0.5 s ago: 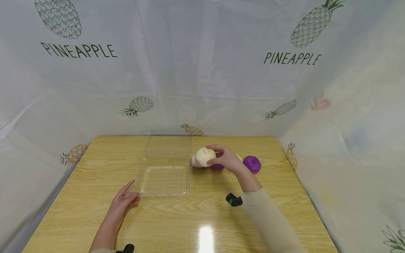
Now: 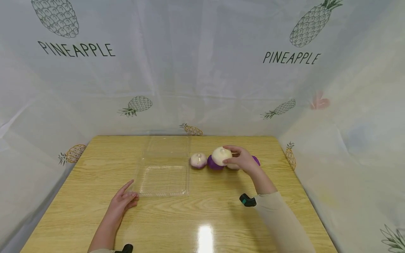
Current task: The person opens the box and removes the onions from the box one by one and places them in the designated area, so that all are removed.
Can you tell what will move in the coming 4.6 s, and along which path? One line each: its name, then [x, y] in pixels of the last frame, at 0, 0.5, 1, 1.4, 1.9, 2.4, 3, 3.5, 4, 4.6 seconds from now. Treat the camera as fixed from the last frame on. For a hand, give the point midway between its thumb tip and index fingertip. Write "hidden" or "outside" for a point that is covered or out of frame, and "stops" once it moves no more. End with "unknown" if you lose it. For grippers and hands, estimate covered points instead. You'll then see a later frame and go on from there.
white onion: [221, 156] [236, 155] [246, 155] [255, 155] [265, 156] [270, 158] [270, 162] stops
right hand: [224, 155] [239, 154] [251, 154] [260, 153] [271, 155] [277, 158] [277, 162] stops

